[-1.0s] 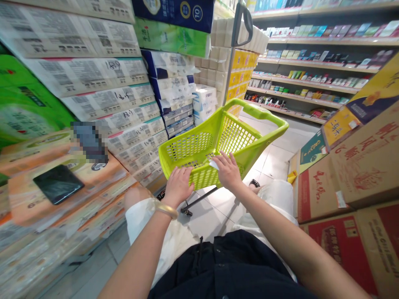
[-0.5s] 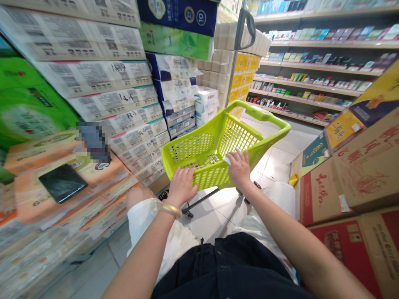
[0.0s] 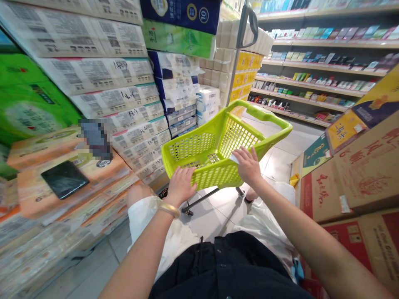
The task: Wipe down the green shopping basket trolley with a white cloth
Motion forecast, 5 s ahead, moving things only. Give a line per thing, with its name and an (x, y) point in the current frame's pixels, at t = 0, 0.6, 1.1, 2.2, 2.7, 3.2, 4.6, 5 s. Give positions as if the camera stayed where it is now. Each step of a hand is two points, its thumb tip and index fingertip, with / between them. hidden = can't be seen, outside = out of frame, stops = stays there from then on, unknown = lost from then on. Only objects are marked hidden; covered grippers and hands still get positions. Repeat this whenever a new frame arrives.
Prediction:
small white cloth: (236, 157) (211, 168) (245, 153) (211, 168) (246, 153) (221, 169) (244, 159) (243, 165)
right hand: (240, 161)/(231, 153) (217, 173)/(207, 163) (247, 158)/(240, 148) (217, 173)/(208, 162) (249, 160)/(242, 149) (226, 174)/(218, 163) (244, 160)/(243, 157) (243, 163)/(242, 162)

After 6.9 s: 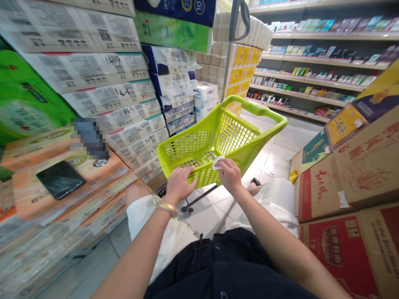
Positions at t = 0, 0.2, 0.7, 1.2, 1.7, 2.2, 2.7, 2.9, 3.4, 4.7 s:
green shopping basket trolley: (214, 148) (214, 147) (213, 148) (212, 149) (216, 150) (221, 150) (224, 152) (224, 151) (219, 150) (215, 151)
small white cloth: (218, 163) (235, 156) (224, 161) (240, 153) (220, 159) (245, 150) (242, 152) (265, 148) (239, 151) (235, 156)
left hand: (195, 178)/(194, 170) (195, 178)/(194, 170) (194, 178)/(193, 169) (195, 177)/(194, 170) (195, 180)/(194, 172) (189, 169)/(191, 163) (204, 174)/(207, 154) (201, 173)/(204, 154) (219, 167)/(221, 147) (220, 172)/(226, 153)
right hand: (223, 168)/(214, 168) (239, 161)/(232, 161) (229, 165)/(220, 165) (242, 157)/(236, 155) (222, 165)/(214, 160) (244, 154)/(238, 150) (245, 155)/(236, 151) (266, 151)/(257, 146) (241, 153)/(234, 148) (240, 157)/(231, 150)

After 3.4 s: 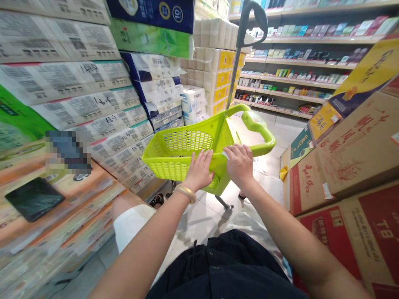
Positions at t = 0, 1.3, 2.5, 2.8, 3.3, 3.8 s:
small white cloth: (227, 154) (223, 159) (259, 149) (229, 157) (257, 149) (228, 160)
left hand: (209, 171)/(209, 151) (210, 176)/(214, 156) stops
right hand: (229, 156)/(221, 151) (228, 160)/(219, 153) (260, 152)/(250, 144) (234, 161)/(223, 153) (258, 152)/(249, 143) (232, 162)/(222, 156)

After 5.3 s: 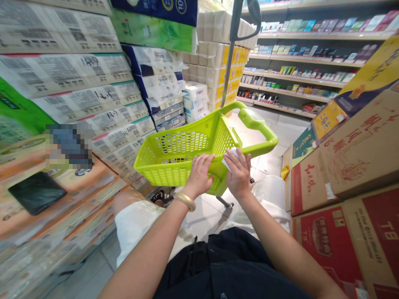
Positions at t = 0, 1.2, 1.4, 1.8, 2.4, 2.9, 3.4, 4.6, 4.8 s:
small white cloth: (230, 159) (237, 157) (247, 153) (266, 145) (262, 147) (243, 155) (249, 154) (226, 160) (256, 152)
right hand: (235, 166)/(224, 155) (240, 165)/(235, 152) (251, 160)/(240, 150) (266, 152)/(254, 143) (266, 151)/(253, 147) (247, 156)/(236, 154) (254, 156)/(241, 153) (231, 162)/(220, 160) (260, 154)/(247, 150)

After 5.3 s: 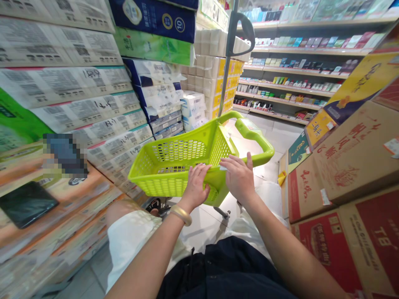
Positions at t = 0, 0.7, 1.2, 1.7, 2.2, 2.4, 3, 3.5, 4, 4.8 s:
green shopping basket trolley: (200, 163) (202, 164) (210, 164) (206, 161) (207, 159) (205, 160) (201, 161) stops
small white cloth: (224, 167) (276, 155) (279, 168) (238, 184) (224, 192) (234, 183) (239, 172) (229, 188) (232, 182) (240, 167)
left hand: (206, 185)/(212, 166) (209, 187)/(216, 169) (206, 182)/(214, 169) (188, 171)/(192, 158) (212, 192)/(215, 167) (215, 194)/(220, 172) (220, 199)/(224, 184) stops
right hand: (229, 168)/(218, 166) (280, 157)/(269, 154) (283, 170)/(270, 167) (246, 185)/(229, 181) (226, 195)/(212, 181) (241, 183)/(226, 175) (245, 177)/(230, 170) (236, 191)/(219, 182) (237, 187)/(223, 180) (242, 175)/(230, 169)

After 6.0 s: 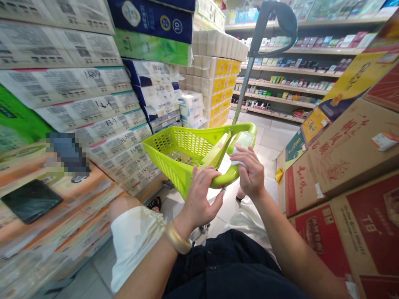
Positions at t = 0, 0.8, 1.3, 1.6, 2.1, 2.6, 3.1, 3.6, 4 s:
green shopping basket trolley: (198, 160) (206, 159) (210, 152) stops
small white cloth: (237, 159) (249, 167) (224, 165) (251, 151) (244, 143) (216, 153) (228, 151) (239, 148) (214, 157)
left hand: (220, 193)/(223, 178) (226, 197)/(230, 183) (205, 177)/(199, 171) (203, 174)/(195, 170) (197, 173)/(191, 171) (194, 172)/(188, 171) (191, 172)/(186, 171) stops
right hand: (241, 164)/(231, 163) (252, 173)/(240, 170) (229, 171)/(217, 163) (248, 157)/(239, 150) (243, 145)/(234, 142) (219, 155)/(209, 151) (227, 155)/(218, 148) (238, 152)/(229, 148) (216, 161)/(207, 155)

